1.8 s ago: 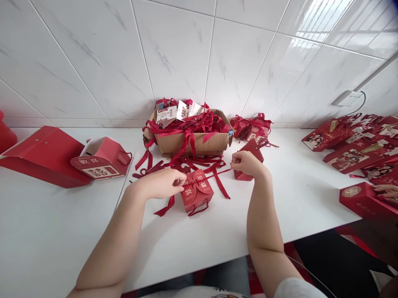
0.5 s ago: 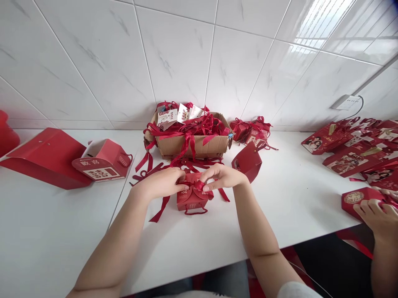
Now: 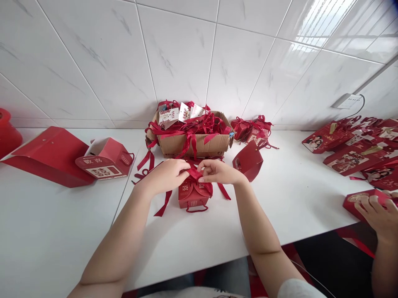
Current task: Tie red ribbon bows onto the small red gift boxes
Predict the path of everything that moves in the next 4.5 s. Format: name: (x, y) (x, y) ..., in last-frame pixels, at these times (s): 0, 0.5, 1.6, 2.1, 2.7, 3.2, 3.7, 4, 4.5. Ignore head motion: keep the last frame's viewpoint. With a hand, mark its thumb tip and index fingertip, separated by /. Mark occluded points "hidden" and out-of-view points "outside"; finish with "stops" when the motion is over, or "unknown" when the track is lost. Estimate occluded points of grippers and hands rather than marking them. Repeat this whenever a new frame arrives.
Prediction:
small red gift box: (195, 191) (192, 194) (196, 194) (199, 198) (199, 199) (199, 196) (199, 194) (198, 194) (198, 189)
red satin ribbon: (194, 175) (196, 175) (200, 180) (204, 182) (202, 173) (206, 171) (203, 174) stops
left hand: (188, 172)/(183, 181) (193, 173)/(185, 181) (193, 181)/(186, 185) (198, 182)/(199, 190) (200, 169)/(203, 169) (204, 172)/(199, 176) (204, 177)/(202, 180) (202, 176)/(201, 179) (200, 174)/(200, 179)
right hand: (199, 183)/(198, 176) (192, 185)/(195, 183) (202, 183)/(198, 185) (201, 184)/(199, 185) (200, 181)/(206, 192) (204, 175)/(204, 174) (204, 175)/(206, 172) (202, 176)/(202, 174) (205, 177)/(200, 174)

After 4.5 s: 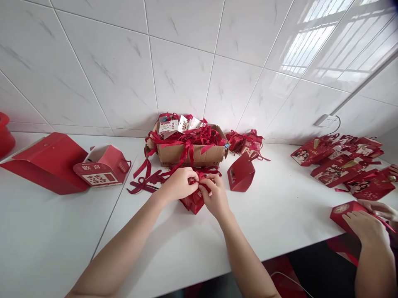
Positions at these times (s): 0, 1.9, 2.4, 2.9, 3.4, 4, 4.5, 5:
left hand: (197, 183)/(197, 188) (200, 183)/(204, 170) (199, 182)/(200, 177) (198, 182)/(199, 178) (197, 180)/(198, 170) (198, 178)/(199, 169) (198, 178)/(198, 172) (193, 181)/(196, 183)

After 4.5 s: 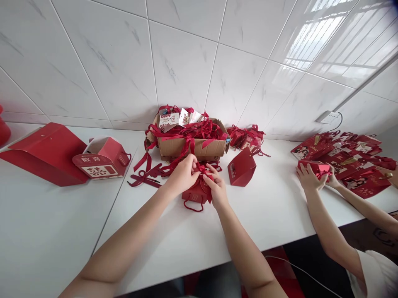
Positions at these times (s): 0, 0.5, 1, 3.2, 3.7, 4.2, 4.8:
red satin ribbon: (201, 170) (199, 175) (197, 175) (192, 179) stops
left hand: (199, 172)/(199, 166) (193, 175)/(196, 177) (191, 174)/(195, 177) (185, 175)/(190, 176) (185, 175)/(189, 178) (185, 174)/(188, 176) (189, 171)/(193, 168)
right hand: (204, 174)/(201, 176) (196, 180)/(195, 177) (207, 176)/(207, 171) (207, 182)/(194, 182) (209, 183)/(192, 180) (212, 185)/(193, 184) (209, 186)/(191, 175)

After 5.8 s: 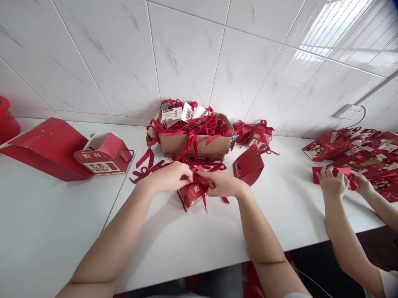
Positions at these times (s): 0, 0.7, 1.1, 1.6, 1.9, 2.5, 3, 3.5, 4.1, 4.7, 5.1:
left hand: (188, 182)/(190, 187) (209, 185)/(197, 182) (199, 189)/(192, 184) (190, 188)/(188, 187) (190, 188)/(187, 190) (200, 170)/(194, 173) (198, 168)/(193, 172) (199, 168)/(195, 172) (198, 167)/(194, 170) (201, 166)/(197, 168) (185, 175)/(184, 174)
right hand: (210, 192)/(196, 180) (212, 186)/(196, 181) (216, 183)/(197, 178) (218, 182)/(196, 181) (215, 188)/(195, 183) (213, 191)/(198, 186) (210, 193)/(195, 181) (212, 193)/(199, 183) (209, 197)/(198, 184) (215, 190)/(206, 172) (215, 168)/(207, 166)

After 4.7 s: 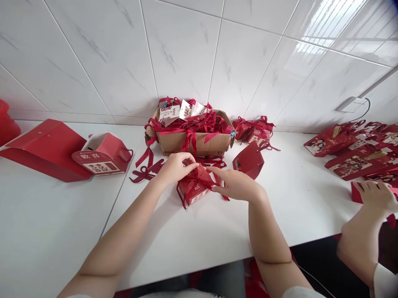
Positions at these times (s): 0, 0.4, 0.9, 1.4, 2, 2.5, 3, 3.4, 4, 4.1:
small red gift box: (194, 186) (196, 185) (195, 186) (194, 185) (194, 185) (194, 184) (194, 184) (193, 187) (228, 235) (257, 236)
red satin ribbon: (197, 177) (198, 177) (196, 175) (195, 174) (194, 173) (194, 173) (194, 174) (193, 176) (235, 233) (267, 231)
left hand: (200, 164)/(196, 167) (184, 173)/(183, 172) (188, 177)/(183, 178) (187, 172)/(182, 175) (185, 168)/(179, 170) (183, 167)/(178, 169) (169, 170)/(168, 172) (161, 191)/(168, 183) (163, 192)/(168, 184) (165, 192)/(169, 183)
right hand: (214, 188)/(205, 170) (214, 165)/(205, 164) (197, 167)/(198, 151) (193, 178)/(195, 159) (194, 178)/(194, 160) (194, 178)/(195, 160) (197, 173)/(197, 158) (207, 202)/(192, 164) (241, 241)/(223, 203) (260, 242)/(250, 204)

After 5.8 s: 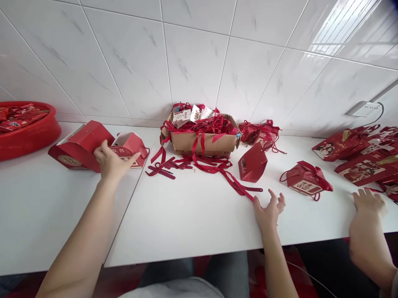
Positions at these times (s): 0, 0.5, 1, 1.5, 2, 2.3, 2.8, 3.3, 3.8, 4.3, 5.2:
small red gift box: (129, 150) (148, 154) (193, 186) (194, 194) (193, 201) (192, 197) (194, 195) (194, 189) (193, 190) (195, 203) (197, 197)
red satin ribbon: (229, 176) (229, 176) (229, 176) (229, 176) (229, 176) (229, 176) (229, 176) (229, 176) (229, 176) (237, 184) (230, 177)
left hand: (144, 149)/(106, 140) (156, 167)/(129, 144) (187, 202)/(181, 169) (187, 192)/(187, 182) (185, 197)/(191, 183) (185, 185)/(180, 170) (193, 200)/(194, 183) (191, 187)/(193, 179) (189, 187)/(190, 184) (191, 198)/(193, 194) (192, 195)/(195, 189)
right hand: (256, 195)/(267, 189) (262, 195)/(275, 188) (204, 194)/(208, 161) (202, 210)/(206, 178) (210, 204)/(206, 190) (210, 202)/(205, 199) (205, 195)/(206, 184) (204, 188)/(205, 174) (219, 176)/(214, 169) (214, 169)/(213, 167) (218, 174)/(215, 170)

